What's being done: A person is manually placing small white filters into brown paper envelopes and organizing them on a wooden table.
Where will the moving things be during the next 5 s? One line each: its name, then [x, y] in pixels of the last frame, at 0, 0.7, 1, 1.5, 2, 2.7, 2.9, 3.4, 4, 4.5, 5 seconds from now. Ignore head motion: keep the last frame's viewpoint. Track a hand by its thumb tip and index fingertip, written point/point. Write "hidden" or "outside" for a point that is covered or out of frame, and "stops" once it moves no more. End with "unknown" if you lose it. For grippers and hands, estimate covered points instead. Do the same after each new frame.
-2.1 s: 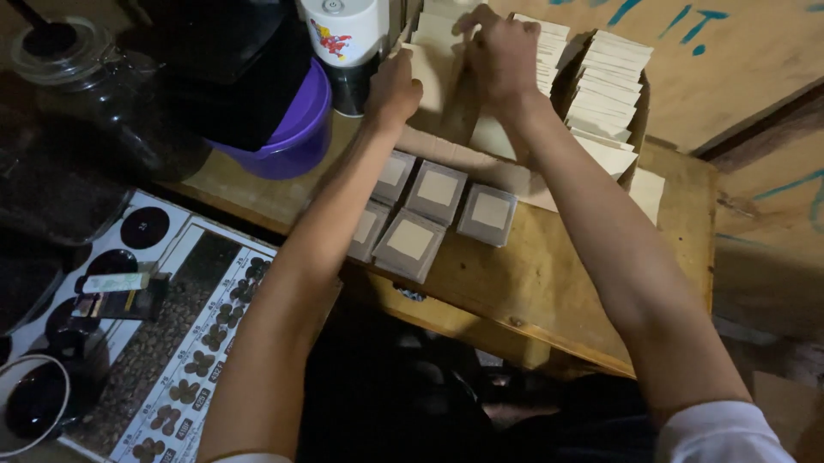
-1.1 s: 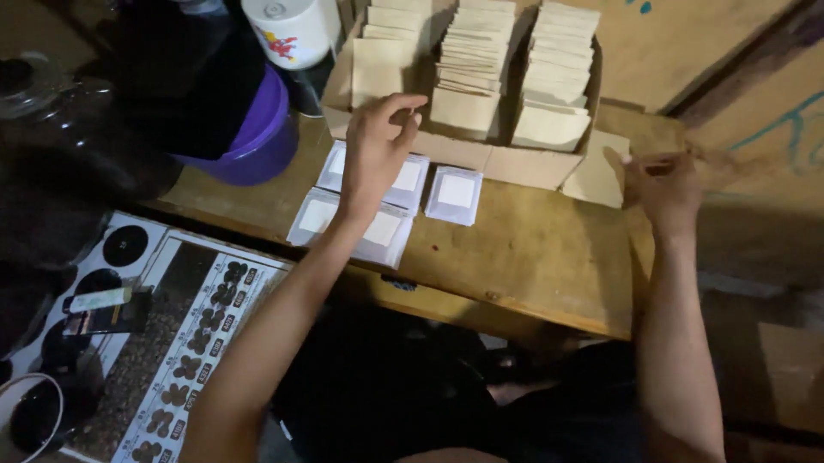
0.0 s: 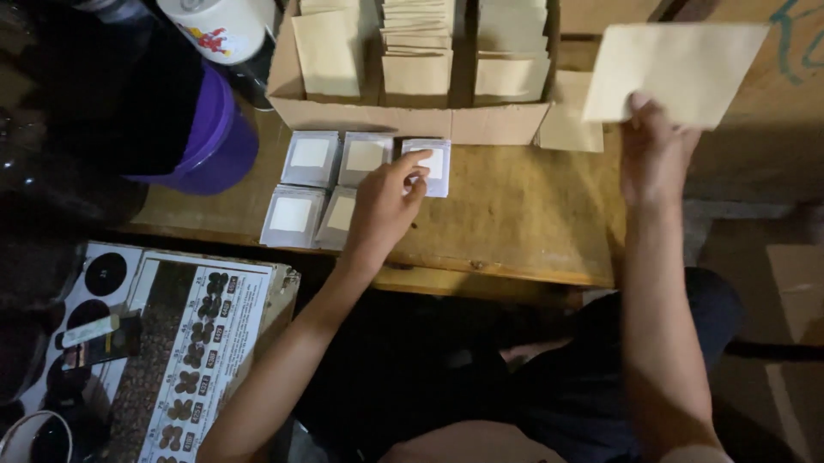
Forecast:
brown paper envelope: [672, 73] [412, 120] [415, 127] [416, 132] [420, 132] [425, 120] [426, 123] [427, 128] [430, 131] [432, 113] [348, 139]
left hand: [424, 183]/[428, 151] [376, 125]/[362, 146] [375, 134]/[365, 151] [372, 141]/[361, 154] [377, 136]/[362, 151] [397, 143]/[376, 146] [400, 146]/[378, 145] [379, 135]/[375, 158] [376, 136]/[379, 152] [339, 120]/[324, 89] [328, 142]/[298, 99]
right hand: [636, 101]/[687, 60] [449, 110]/[464, 66] [460, 121]/[475, 77] [455, 130]/[470, 109] [461, 122]/[464, 118] [455, 119]/[463, 110] [451, 134]/[463, 130] [467, 131]/[469, 136] [478, 139]/[465, 130] [474, 128]/[463, 118] [386, 200]/[380, 169]

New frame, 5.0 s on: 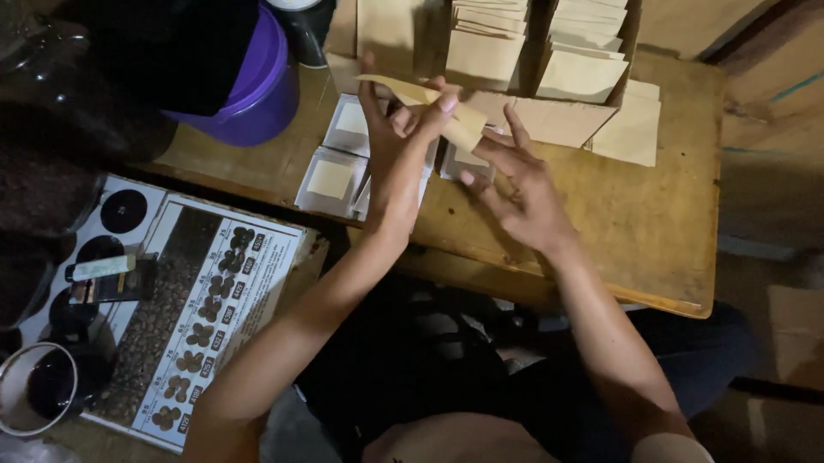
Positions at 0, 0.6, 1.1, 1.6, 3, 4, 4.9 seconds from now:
brown paper envelope: [431, 107] [412, 107] [430, 118] [446, 120] [415, 110] [427, 123] [482, 143]
small white filter: [466, 159] [466, 159] [466, 159] [466, 159] [527, 138] [485, 143] hidden
left hand: [431, 103]/[387, 54] [409, 97]/[349, 73] [434, 114]/[377, 82] [452, 127]/[380, 82] [429, 101]/[351, 86] [438, 98]/[364, 98] [472, 127]/[459, 76]
right hand: [460, 178]/[459, 144] [496, 140]/[508, 142] [459, 166]/[469, 145] [454, 167]/[452, 147] [528, 152]/[544, 146] [484, 155]/[497, 142] [533, 134]/[533, 79]

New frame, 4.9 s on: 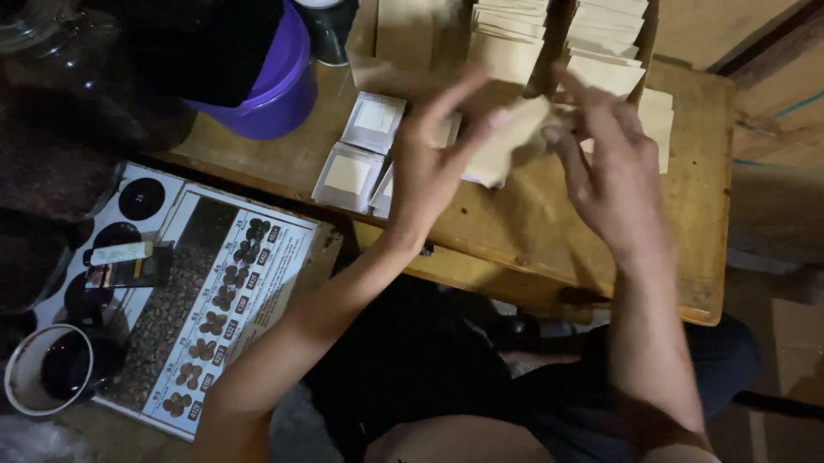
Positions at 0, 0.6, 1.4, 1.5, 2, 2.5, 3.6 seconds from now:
brown paper envelope: [505, 139] [491, 120] outside outside [400, 2] [407, 6] outside
left hand: [498, 122]/[485, 72] [480, 98]/[481, 87] outside outside outside [382, 7]/outside [418, 36]/[420, 50]
right hand: [554, 131]/[558, 77] [537, 75]/[560, 63] outside outside outside outside outside

